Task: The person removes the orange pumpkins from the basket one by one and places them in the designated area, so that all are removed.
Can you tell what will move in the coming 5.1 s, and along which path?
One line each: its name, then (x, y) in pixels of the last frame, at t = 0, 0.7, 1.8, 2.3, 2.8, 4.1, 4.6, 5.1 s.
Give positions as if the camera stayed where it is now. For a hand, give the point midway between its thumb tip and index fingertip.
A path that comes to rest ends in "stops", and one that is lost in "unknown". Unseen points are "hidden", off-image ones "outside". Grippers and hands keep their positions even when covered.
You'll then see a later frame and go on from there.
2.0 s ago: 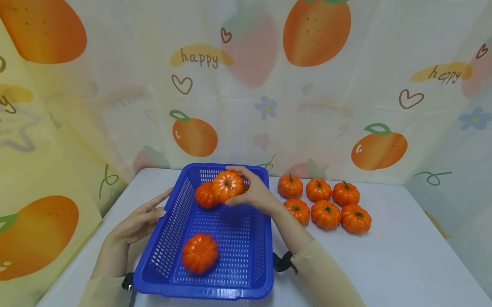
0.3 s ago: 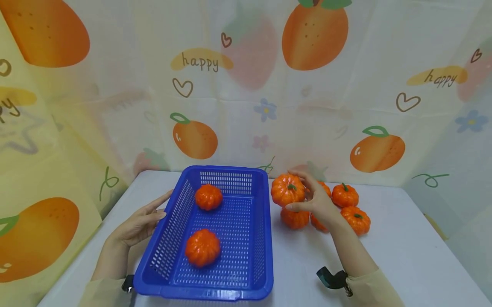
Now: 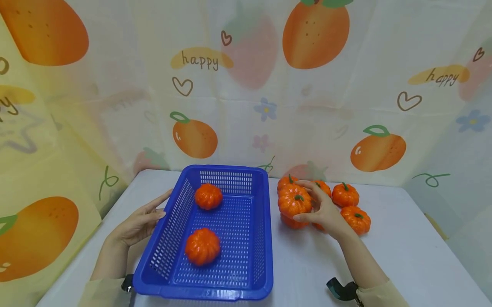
small orange pumpkin: (295, 202) (299, 228) (301, 247) stops
right hand: (289, 198) (295, 226) (296, 243) (297, 242) (299, 241) (284, 214) (252, 208) (220, 221)

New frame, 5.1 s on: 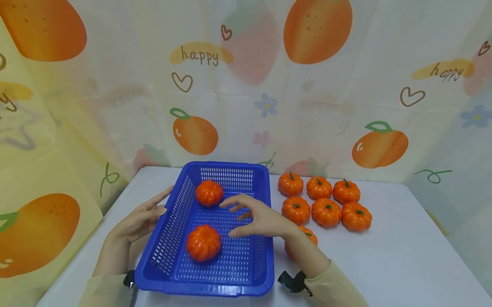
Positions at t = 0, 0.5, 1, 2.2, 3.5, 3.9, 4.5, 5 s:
small orange pumpkin: (204, 243) (204, 243) (203, 244) (217, 240) (244, 202) (267, 192) (295, 188) (322, 201)
right hand: (220, 218) (199, 229) (195, 241) (210, 243) (235, 198) (260, 190) (293, 189) (317, 199)

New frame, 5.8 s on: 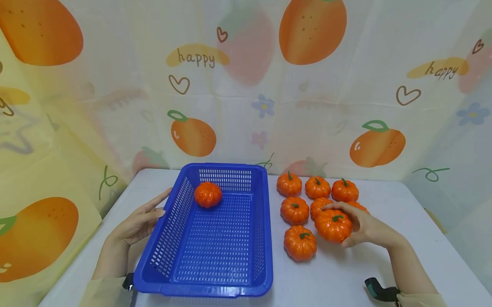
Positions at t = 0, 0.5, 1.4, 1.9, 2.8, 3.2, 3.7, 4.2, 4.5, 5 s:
small orange pumpkin: (334, 225) (336, 242) stops
right hand: (327, 224) (331, 240) (335, 246) (338, 244) (337, 232) (328, 217) (305, 184) (267, 168) (241, 172) (225, 164)

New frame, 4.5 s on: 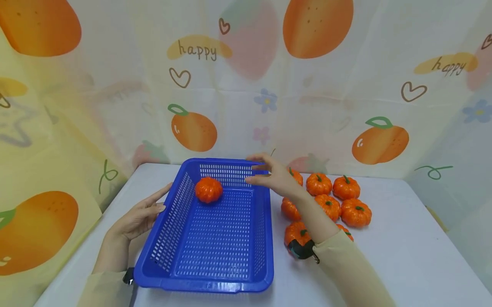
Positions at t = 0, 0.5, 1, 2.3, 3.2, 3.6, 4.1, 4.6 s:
small orange pumpkin: (208, 190) (208, 190) (208, 190) (206, 192) (212, 199) (215, 195) (203, 180) (200, 167)
right hand: (242, 168) (226, 160) (205, 150) (195, 186) (201, 196) (203, 194) (195, 181) (191, 165)

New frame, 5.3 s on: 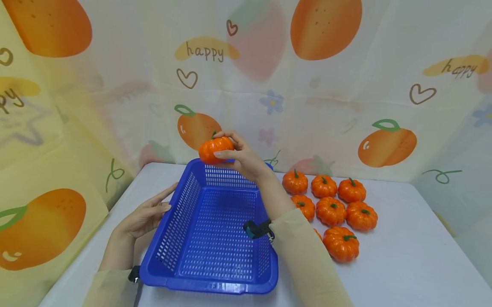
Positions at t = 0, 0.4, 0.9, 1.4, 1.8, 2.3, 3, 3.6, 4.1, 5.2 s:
small orange pumpkin: (217, 150) (234, 137) (259, 131) (298, 141) (331, 156) (356, 176) (390, 213) (385, 243) (380, 248) (377, 247)
right hand: (212, 146) (234, 132) (254, 128) (294, 137) (328, 150) (353, 172) (384, 210) (380, 239) (374, 245) (375, 239)

